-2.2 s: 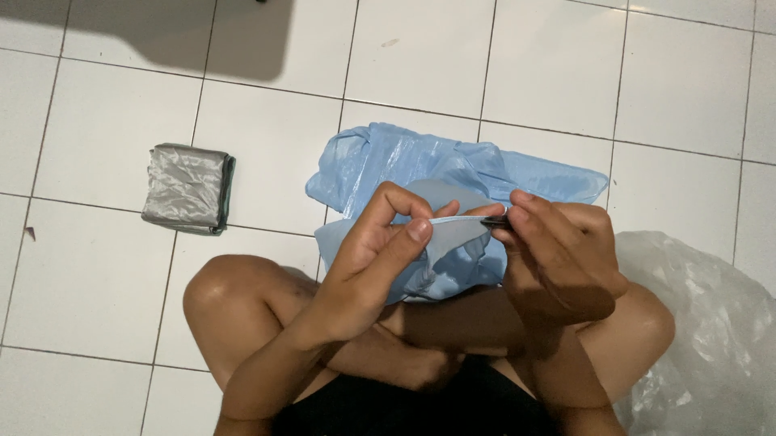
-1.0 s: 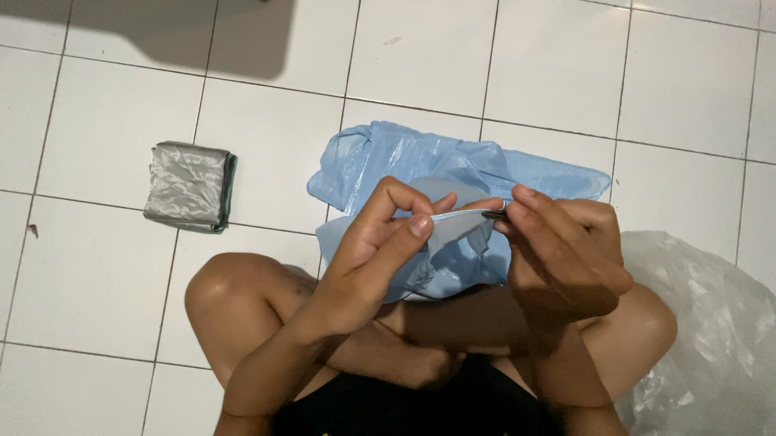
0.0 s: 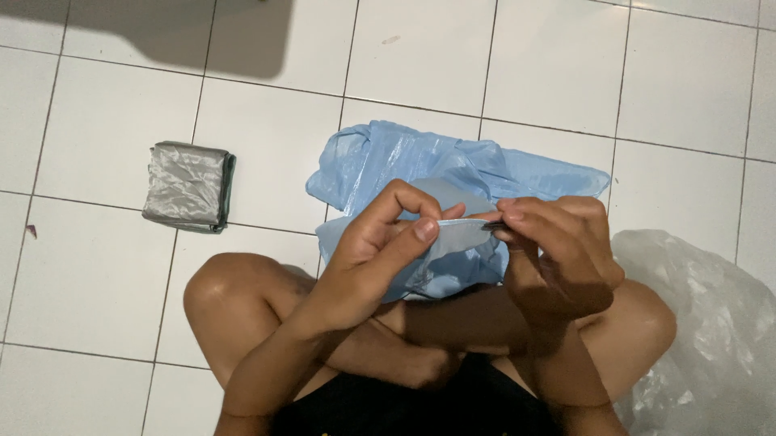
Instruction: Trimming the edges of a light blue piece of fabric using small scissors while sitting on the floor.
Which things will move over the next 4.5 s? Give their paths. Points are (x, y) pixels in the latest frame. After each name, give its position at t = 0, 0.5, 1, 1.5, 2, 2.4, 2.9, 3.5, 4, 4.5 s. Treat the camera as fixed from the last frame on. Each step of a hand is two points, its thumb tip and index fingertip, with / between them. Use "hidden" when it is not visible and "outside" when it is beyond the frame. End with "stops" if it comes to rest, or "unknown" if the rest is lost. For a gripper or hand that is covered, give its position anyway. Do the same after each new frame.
light blue fabric: (443, 197) (441, 197) (443, 196) (441, 196) (440, 196) (441, 196) (445, 200) (452, 208) (468, 208) (438, 208)
small black scissors: (497, 226) (491, 221) (489, 218) (489, 217) (488, 217) (489, 220) (549, 202) (653, 177) (730, 171) (601, 197)
left hand: (428, 229)/(437, 226) (423, 217)/(422, 217) (430, 224)/(428, 221) (435, 225)/(434, 220) (437, 227)/(435, 223) (438, 229)/(434, 224) (443, 232)/(440, 240) (399, 222)/(396, 234) (387, 225)/(384, 236) (384, 188)/(398, 200)
right hand: (504, 215)/(509, 217) (488, 215)/(502, 212) (492, 207)/(501, 212) (491, 208)/(501, 211) (491, 208)/(499, 213) (491, 208)/(500, 214) (539, 195)/(561, 194) (653, 159)/(681, 161) (719, 156)/(732, 158) (587, 190)/(605, 187)

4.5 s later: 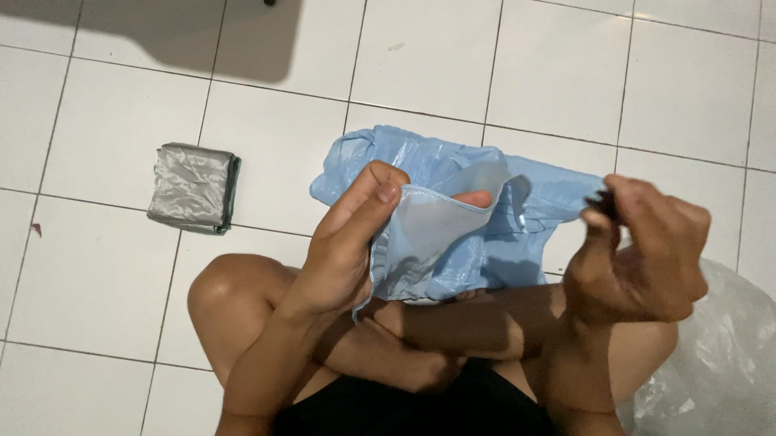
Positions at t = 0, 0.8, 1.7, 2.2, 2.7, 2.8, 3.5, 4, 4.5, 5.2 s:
small black scissors: (603, 203) hidden (494, 229) (496, 226) (489, 224) (492, 222) (518, 217) (491, 222) stops
left hand: (390, 191)/(404, 203) (410, 207)/(425, 217) (425, 220)/(428, 224) (430, 227)/(431, 227) (434, 226)/(435, 226) (436, 226)/(435, 228) (403, 199)/(410, 215) (402, 198)/(414, 216) (404, 202)/(413, 220) (410, 209)/(418, 224)
right hand: (589, 197)/(607, 193) (511, 222)/(513, 233) (488, 225)/(507, 220) (495, 220)/(510, 221) (490, 219)/(502, 218) (491, 218)/(503, 217) (513, 208)/(532, 209) (489, 217)/(504, 215) (496, 213)/(503, 219) (488, 215)/(500, 217)

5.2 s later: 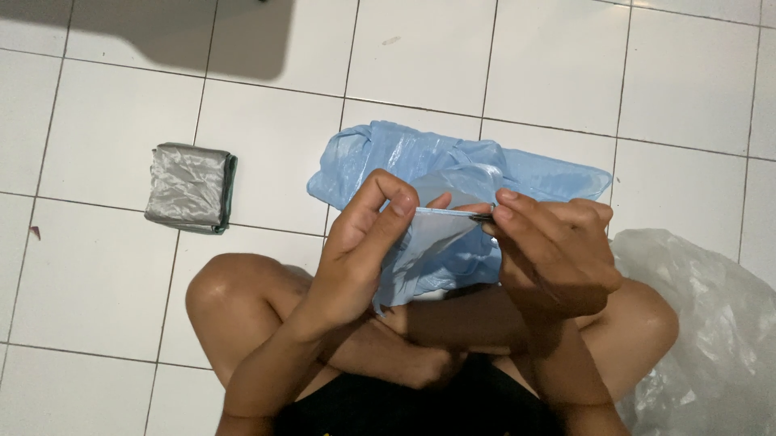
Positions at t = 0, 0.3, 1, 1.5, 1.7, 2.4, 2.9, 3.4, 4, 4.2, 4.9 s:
small black scissors: (485, 217) (481, 220) (480, 214) (497, 213) (528, 202) (548, 208) (486, 213) (484, 211) (504, 207) (544, 195) (523, 233)
left hand: (404, 205)/(412, 220) (408, 207)/(418, 224) (412, 203)/(425, 218) (416, 204)/(422, 220) (413, 199)/(413, 222) (381, 173)/(401, 190) (386, 179)/(404, 202) (388, 183)/(408, 207) (409, 188)/(414, 215) (390, 179)/(394, 206) (390, 181)/(408, 202)
right hand: (484, 210)/(497, 212) (484, 213)/(492, 216) (485, 205)/(491, 209) (486, 207)/(500, 203) (511, 197)/(534, 192) (529, 202)/(562, 192) (490, 205)/(500, 210) (488, 202)/(498, 209) (497, 200)/(507, 197) (525, 188)/(541, 183) (477, 250)/(512, 186)

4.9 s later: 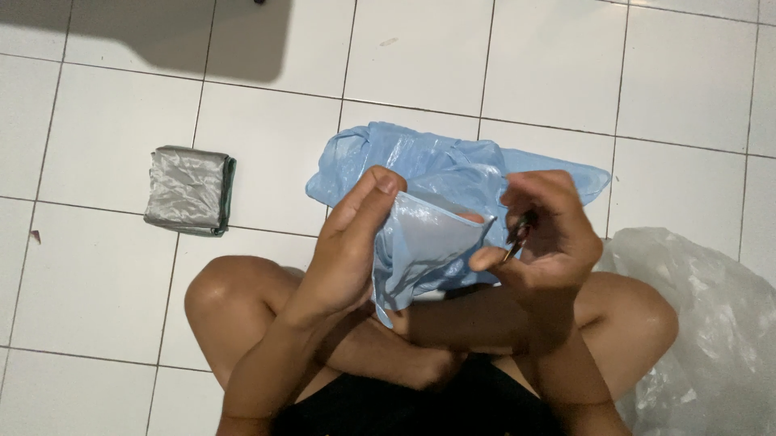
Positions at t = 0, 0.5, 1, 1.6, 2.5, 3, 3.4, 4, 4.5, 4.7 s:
small black scissors: (520, 233) (519, 212) (481, 217) (484, 212) (535, 240) (582, 235) (588, 240) (477, 223) (477, 215) (485, 213)
left hand: (387, 182)/(405, 203) (381, 178)/(399, 202) (383, 179)/(397, 210) (380, 178)/(394, 209) (418, 195)/(423, 219) (413, 201)/(413, 225) (388, 194)/(401, 218) stops
right hand: (475, 250)/(509, 186) (499, 218)/(525, 175) (489, 209)/(485, 208) (500, 199)/(488, 207) (501, 207)/(500, 202) (533, 199)/(531, 208) (539, 215)/(546, 211) (474, 223)/(492, 210) (486, 206)/(489, 212) (483, 212)/(497, 208)

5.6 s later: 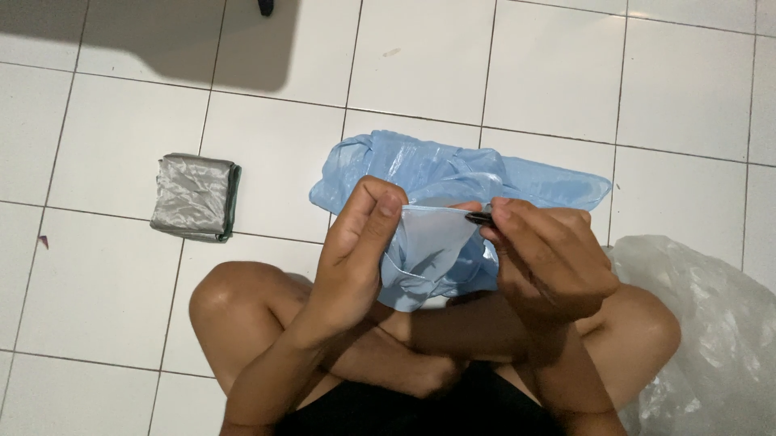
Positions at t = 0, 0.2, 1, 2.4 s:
small black scissors: (481, 218) (480, 219) (516, 219) (567, 287)
left hand: (389, 202)/(407, 220) (390, 204)/(408, 219) (404, 205)/(418, 222) (453, 263)/(470, 242)
right hand: (484, 217)/(496, 213) (480, 218)/(494, 213) (498, 227)/(509, 198) (492, 251)/(508, 252)

